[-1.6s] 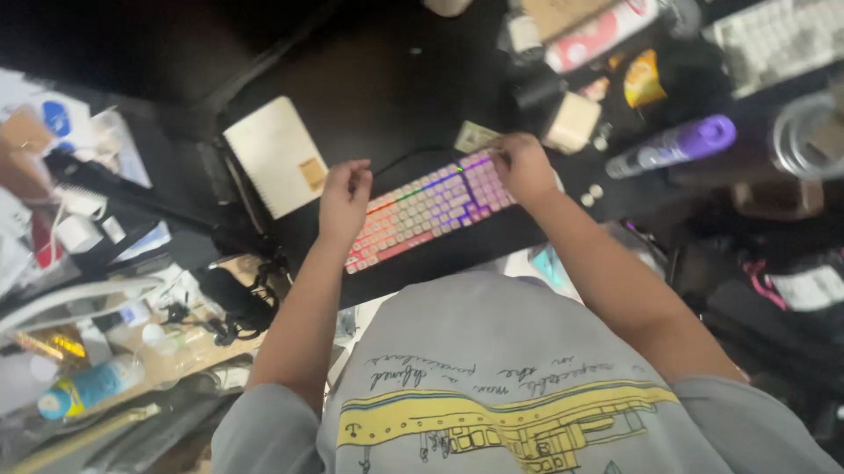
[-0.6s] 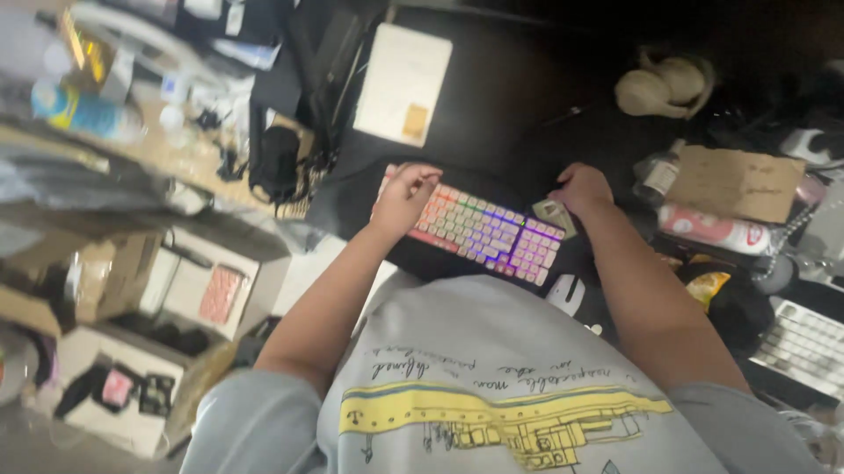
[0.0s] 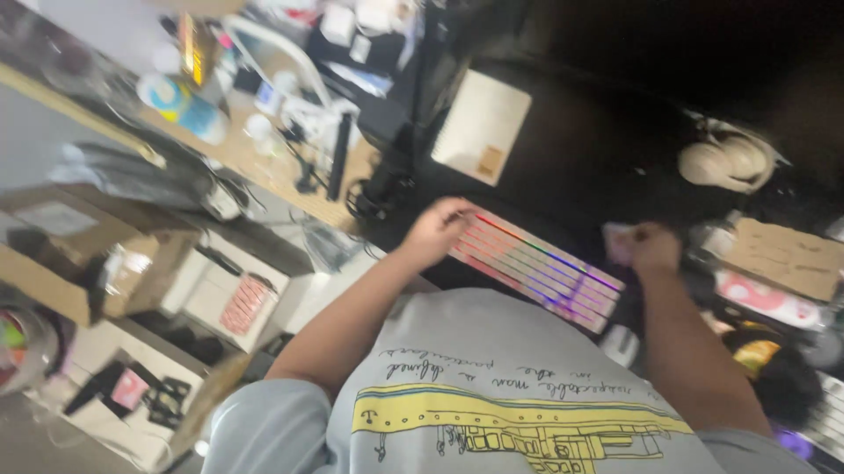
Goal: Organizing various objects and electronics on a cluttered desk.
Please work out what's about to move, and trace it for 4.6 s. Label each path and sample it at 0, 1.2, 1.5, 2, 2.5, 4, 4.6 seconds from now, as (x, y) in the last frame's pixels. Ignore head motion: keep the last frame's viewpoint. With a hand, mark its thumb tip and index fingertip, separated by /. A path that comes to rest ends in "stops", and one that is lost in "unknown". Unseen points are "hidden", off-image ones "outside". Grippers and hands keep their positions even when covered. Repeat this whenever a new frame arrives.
folded banknote: (618, 244) (244, 82) (230, 73) hidden hidden hidden hidden
black stand with round top: (675, 304) (675, 304) (675, 304) (675, 304) (675, 304) (674, 268) (732, 223)
bead chain: hidden hidden hidden hidden hidden (808, 281) (790, 246)
left hand: (466, 212)/(473, 206) (258, 105)/(255, 93) (242, 89)/(226, 73) (364, 168)/(359, 180) (555, 267)/(535, 278) (603, 113)/(565, 64) (596, 55)/(570, 1)
right hand: (619, 233)/(631, 231) (469, 134)/(470, 130) (520, 192)/(524, 183) (599, 294)/(605, 286) (733, 347)/(727, 349) (736, 274)/(732, 268) (678, 247)/(678, 242)

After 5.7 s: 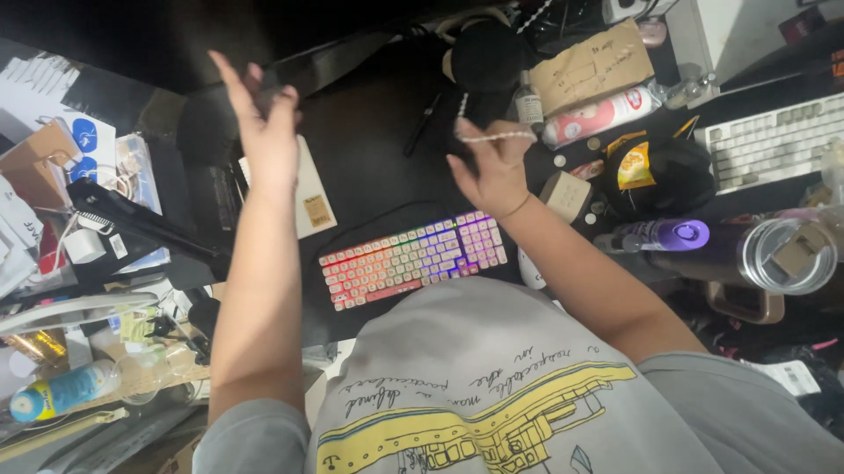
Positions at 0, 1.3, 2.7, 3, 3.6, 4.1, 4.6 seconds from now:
cardboard piece with handwriting: (591, 67) (591, 67) outside (664, 62) (519, 205) (439, 239) (406, 258)
left hand: (289, 93)/(207, 59) (340, 162)/(345, 148) (372, 197)/(377, 188) (424, 206)/(429, 196) (465, 251)/(469, 239) (380, 257)/(389, 246) (348, 263)/(364, 244)

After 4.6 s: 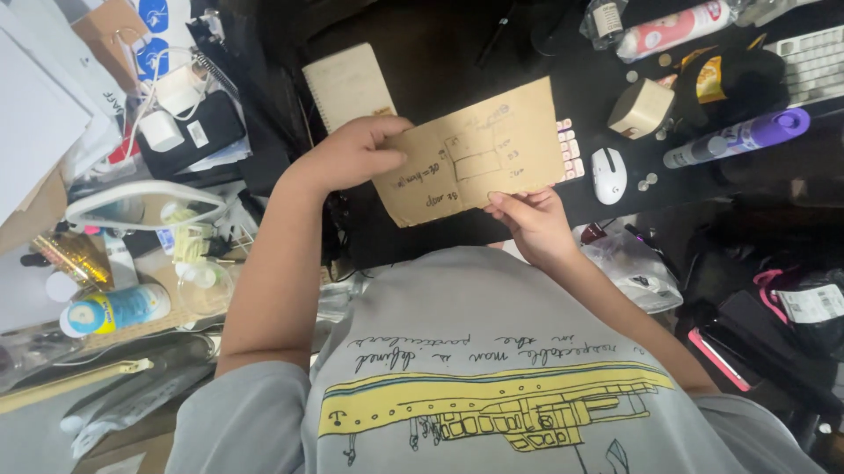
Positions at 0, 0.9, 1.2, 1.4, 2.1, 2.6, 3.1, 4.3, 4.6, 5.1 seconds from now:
cardboard piece with handwriting: (468, 153) (471, 144) (470, 143) (472, 143) (463, 141) (514, 143) (522, 149) (603, 369) (612, 379) hidden
translucent plastic bag: (630, 267) (630, 267) (630, 267) (630, 267) (630, 267) (630, 267) (630, 267) (630, 267) (707, 356) (786, 368)
left hand: (402, 160)/(419, 143) (413, 134)/(412, 110) (412, 132)/(410, 106) (411, 132)/(412, 107) (403, 129)/(402, 105) (453, 203)/(461, 181) (466, 206)/(476, 186) (612, 359)/(615, 361) (617, 356)/(617, 353) (694, 389)/(699, 392)
right hand: (498, 197)/(498, 189) (499, 190)/(497, 183) (499, 188)/(496, 181) (500, 188)/(498, 184) (535, 156)/(534, 147) (561, 125)/(554, 109) (547, 187)/(533, 170) (598, 380)/(598, 378) (630, 388)/(625, 388) (614, 380)/(620, 383)

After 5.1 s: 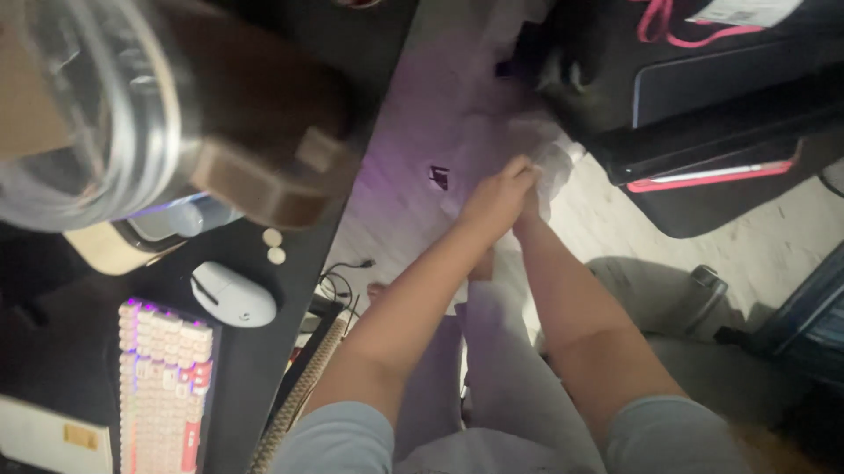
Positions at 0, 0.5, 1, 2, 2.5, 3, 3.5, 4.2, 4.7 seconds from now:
small grey-capped bottle: (200, 215) (200, 215) (200, 215) (172, 160) (188, 131) (21, 428) outside outside outside
translucent plastic bag: (508, 165) (525, 164) (492, 151) (389, 193) stops
left hand: (523, 191)/(536, 177) (547, 211)/(572, 190) (511, 215)/(525, 184) (141, 431)/(136, 417) outside outside outside outside outside
right hand: (504, 184)/(515, 173) (510, 183)/(519, 157) (503, 152)/(500, 143) (147, 296)/(39, 290) (149, 217)/(105, 193) outside outside outside outside

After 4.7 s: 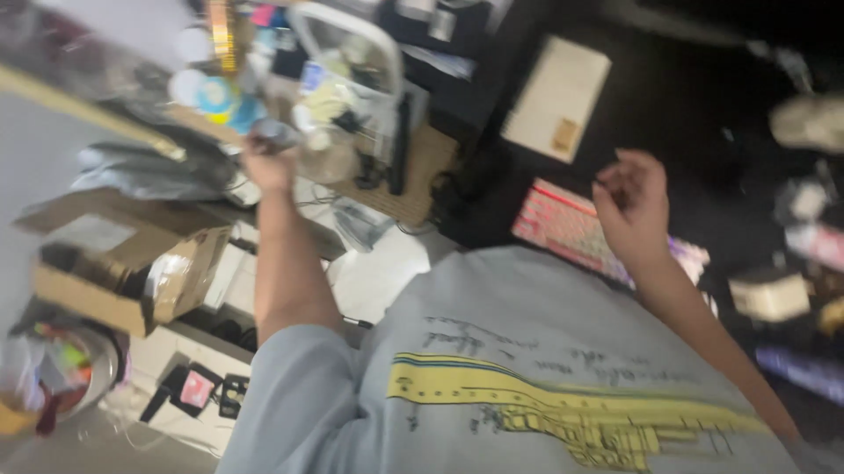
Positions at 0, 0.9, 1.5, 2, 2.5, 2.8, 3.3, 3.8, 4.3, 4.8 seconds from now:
small grey-capped bottle: (272, 134) hidden hidden hidden hidden hidden hidden (255, 121) stops
purple spray can: (802, 369) (802, 369) (802, 369) (802, 369) (775, 408) (768, 402) (673, 277) (342, 186) (355, 143) (362, 127)
black keyboard cable: (605, 202) (605, 202) (618, 194) (557, 179) stops
left hand: (289, 144)/(258, 126) (494, 131)/(495, 143) (637, 194)/(661, 194) (681, 248)/(705, 253) (689, 295)/(709, 298) (687, 312)/(710, 309) (668, 307)/(698, 252) (389, 206)/(347, 177) (373, 159)/(348, 126) (374, 147)/(352, 115)
right hand: (599, 191)/(625, 158) (651, 233)/(673, 237) (690, 247)/(713, 246) (829, 426)/outside (776, 406)/(776, 397) (814, 430)/(830, 422) (715, 332)/(728, 279) (524, 219)/(550, 174) (492, 161)/(511, 130) (525, 182)/(545, 158)

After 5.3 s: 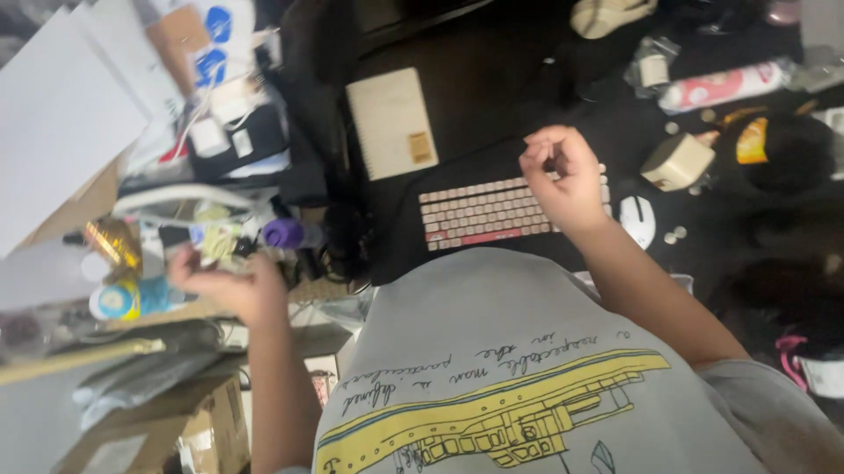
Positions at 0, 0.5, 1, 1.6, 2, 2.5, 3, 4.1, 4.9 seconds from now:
beige headphones: (611, 15) (611, 15) outside outside outside (518, 47) outside outside (479, 89)
left hand: (256, 256)/(190, 245) (445, 184)/(447, 153) (478, 188)/(480, 160) (490, 180)/(492, 159) (600, 141)/(597, 103) (529, 84)/(469, 16) outside outside (653, 204)/(663, 178)
right hand: (524, 160)/(532, 143) (682, 61)/(670, 58) outside outside/(706, 1) outside (593, 107)/(589, 91) outside (476, 37)/outside outside

